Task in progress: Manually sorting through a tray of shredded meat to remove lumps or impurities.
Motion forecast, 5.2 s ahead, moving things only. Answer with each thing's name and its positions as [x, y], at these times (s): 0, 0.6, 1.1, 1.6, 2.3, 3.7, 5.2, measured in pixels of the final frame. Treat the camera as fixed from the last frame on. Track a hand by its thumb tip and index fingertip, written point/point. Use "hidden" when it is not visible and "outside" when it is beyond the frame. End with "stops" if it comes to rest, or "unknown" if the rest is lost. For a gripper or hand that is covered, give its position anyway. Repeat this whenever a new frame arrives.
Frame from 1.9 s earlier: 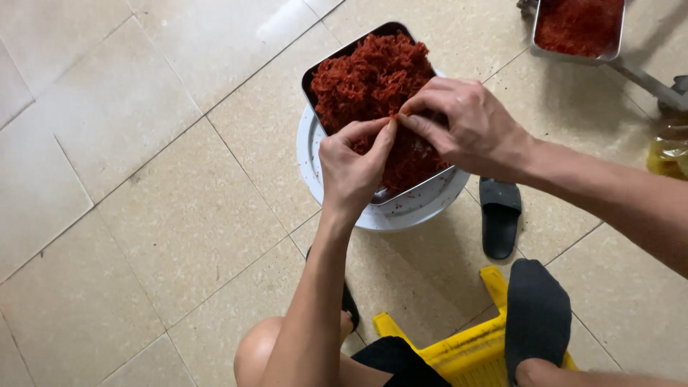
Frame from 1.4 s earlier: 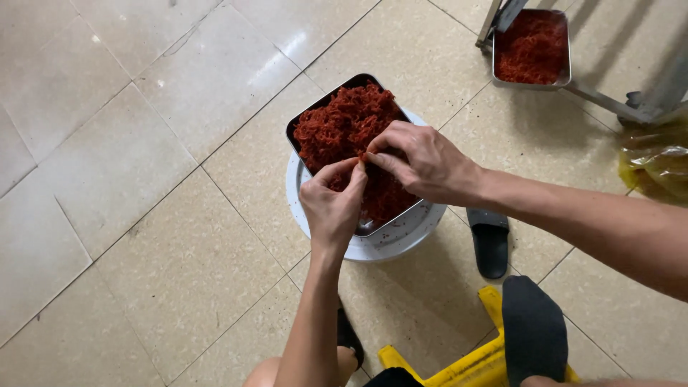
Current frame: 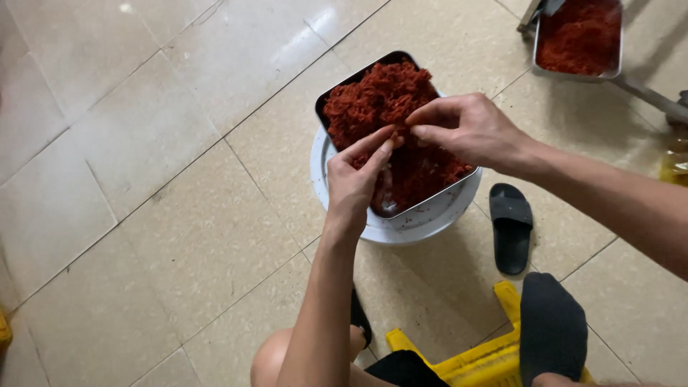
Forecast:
handful of red shredded meat: [402, 133] [399, 135] [403, 130] [397, 136] [405, 134] [386, 164] [388, 155]
left hand: [390, 144]/[391, 128] [395, 146]/[391, 119] [393, 145]/[391, 119] [391, 148]/[391, 123] [393, 148]/[395, 122] [376, 163]/[375, 176] [381, 164]/[380, 159]
right hand: [418, 132]/[410, 124] [414, 140]/[408, 134] [422, 123]/[423, 117] [413, 141]/[406, 135] [422, 129]/[413, 134] [418, 162]/[413, 153] [411, 156]/[400, 147]

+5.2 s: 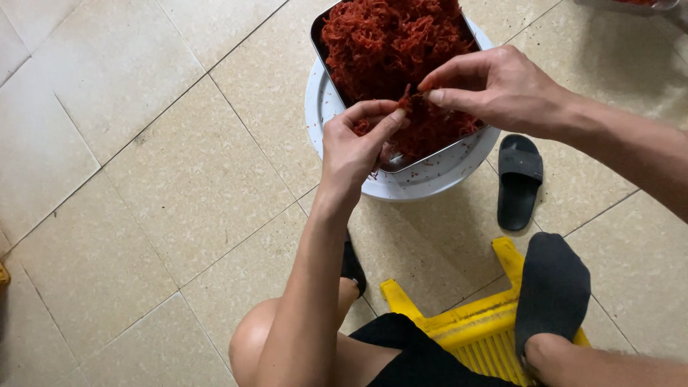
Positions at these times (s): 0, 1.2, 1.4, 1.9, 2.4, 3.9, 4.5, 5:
handful of red shredded meat: [409, 103] [410, 94] [410, 95] [410, 97] [414, 92] [416, 103] [419, 91] [415, 95]
left hand: [400, 114]/[399, 108] [405, 106]/[407, 95] [405, 105]/[406, 100] [411, 114]/[412, 106] [406, 109]/[407, 100] stops
right hand: [436, 103]/[423, 92] [432, 95]/[414, 74] [431, 100]/[416, 87] [426, 100]/[417, 91] [431, 95]/[423, 88] [450, 60]/[446, 55] [439, 88]/[431, 81] [437, 103]/[430, 91]

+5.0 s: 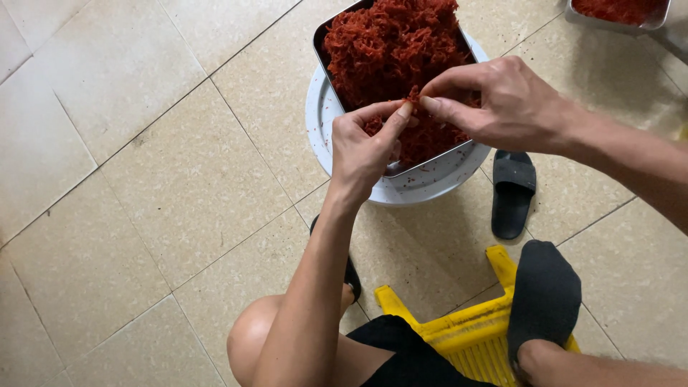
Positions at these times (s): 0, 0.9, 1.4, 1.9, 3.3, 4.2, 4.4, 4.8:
handful of red shredded meat: [414, 99] [401, 97] [416, 96] [404, 108] [408, 133] [412, 118] [408, 114] [433, 90]
left hand: [406, 110]/[408, 104] [393, 105]/[392, 102] [415, 110]/[413, 104] [401, 116]/[399, 111] [391, 72]/[433, 79] [392, 67]/[432, 82] [384, 73]/[413, 69] [429, 102]/[431, 93]
right hand: [434, 107]/[428, 96] [435, 98]/[432, 86] [436, 102]/[430, 91] [446, 92]/[442, 76] [424, 122]/[419, 112] [420, 93]/[416, 95] [437, 71]/[427, 83] [443, 78]/[436, 85]

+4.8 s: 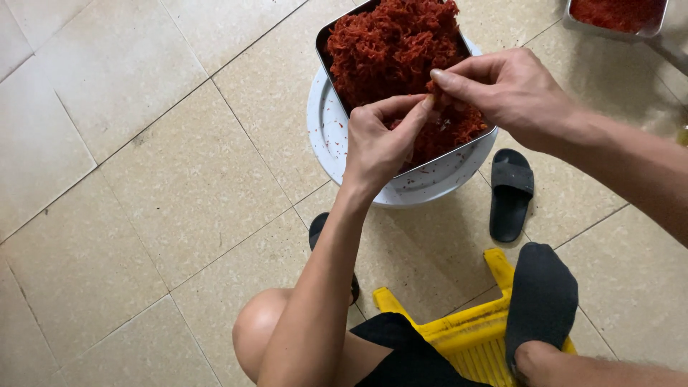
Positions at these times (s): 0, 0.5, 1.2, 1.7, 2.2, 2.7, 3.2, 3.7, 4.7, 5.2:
handful of red shredded meat: [432, 90] [424, 88] [410, 89] [422, 87] [415, 88] [421, 91] [421, 93] [410, 100] [400, 136] [394, 132]
left hand: [428, 103]/[430, 94] [413, 101]/[417, 94] [405, 98]/[407, 91] [419, 104]/[419, 96] [401, 96]/[406, 92] [406, 97]/[409, 93] [412, 103]/[415, 98] [400, 103]/[405, 98] [387, 78]/[417, 88] [361, 81]/[391, 103]
right hand: [442, 79]/[435, 86] [443, 91]/[434, 82] [449, 76]/[448, 70] [436, 93]/[435, 85] [453, 79]/[455, 73] [441, 92]/[437, 83] [436, 100]/[432, 91] [454, 97]/[447, 87] [423, 125]/[416, 111] [423, 129]/[421, 121]

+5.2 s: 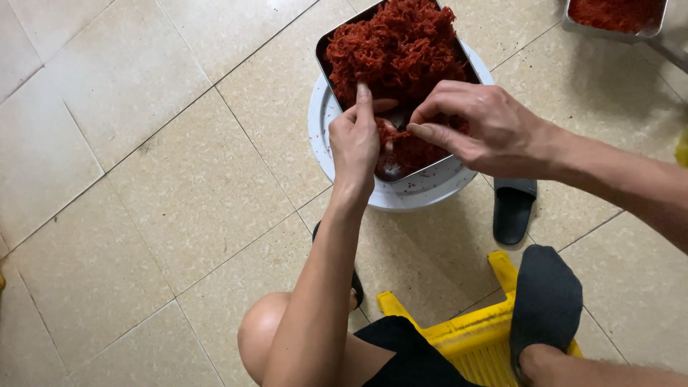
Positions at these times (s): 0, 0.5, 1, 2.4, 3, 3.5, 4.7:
handful of red shredded meat: [393, 135] [434, 103] [430, 100] [419, 85] [415, 86] [418, 79] [405, 79]
left hand: [361, 86]/[390, 107] [424, 115]/[426, 110] [422, 116]/[426, 114] [410, 94]/[413, 92] [410, 97]/[407, 89] [404, 94]/[404, 86] [397, 91]/[401, 90]
right hand: [422, 133]/[420, 124] [453, 101]/[450, 95] [454, 108]/[445, 100] [434, 90]/[430, 82] [431, 94]/[429, 84] [443, 78]/[440, 69] [451, 77]/[445, 67]

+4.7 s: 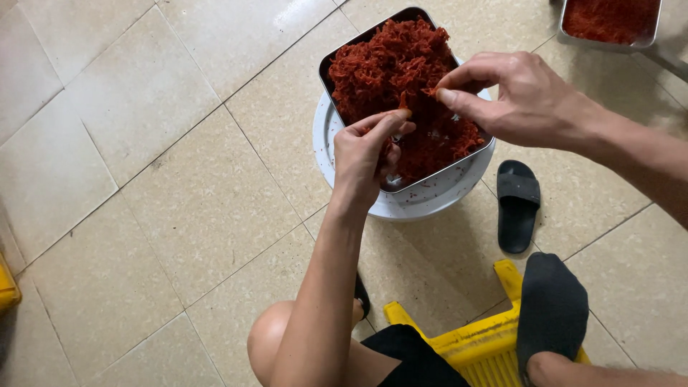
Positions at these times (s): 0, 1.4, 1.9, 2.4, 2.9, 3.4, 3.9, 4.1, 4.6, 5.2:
handful of red shredded meat: [406, 104] [404, 114] [421, 117] [410, 127] [394, 149] [404, 149] [395, 140] [392, 140] [394, 133] [412, 114]
left hand: [399, 115]/[403, 113] [399, 118]/[406, 116] [410, 120]/[416, 115] [405, 123]/[405, 124] [383, 98]/[413, 113] [385, 98]/[427, 109] [374, 95]/[412, 106] [381, 95]/[412, 108] [384, 95]/[402, 92] [390, 99]/[416, 93]
right hand: [449, 102]/[444, 92] [449, 92]/[442, 81] [444, 117]/[440, 108] [441, 133]/[436, 114] [441, 130]/[436, 115] [416, 141]/[416, 130] [423, 151]/[421, 140] [437, 124]/[431, 117] [439, 116]/[433, 100] [425, 114]/[417, 99]

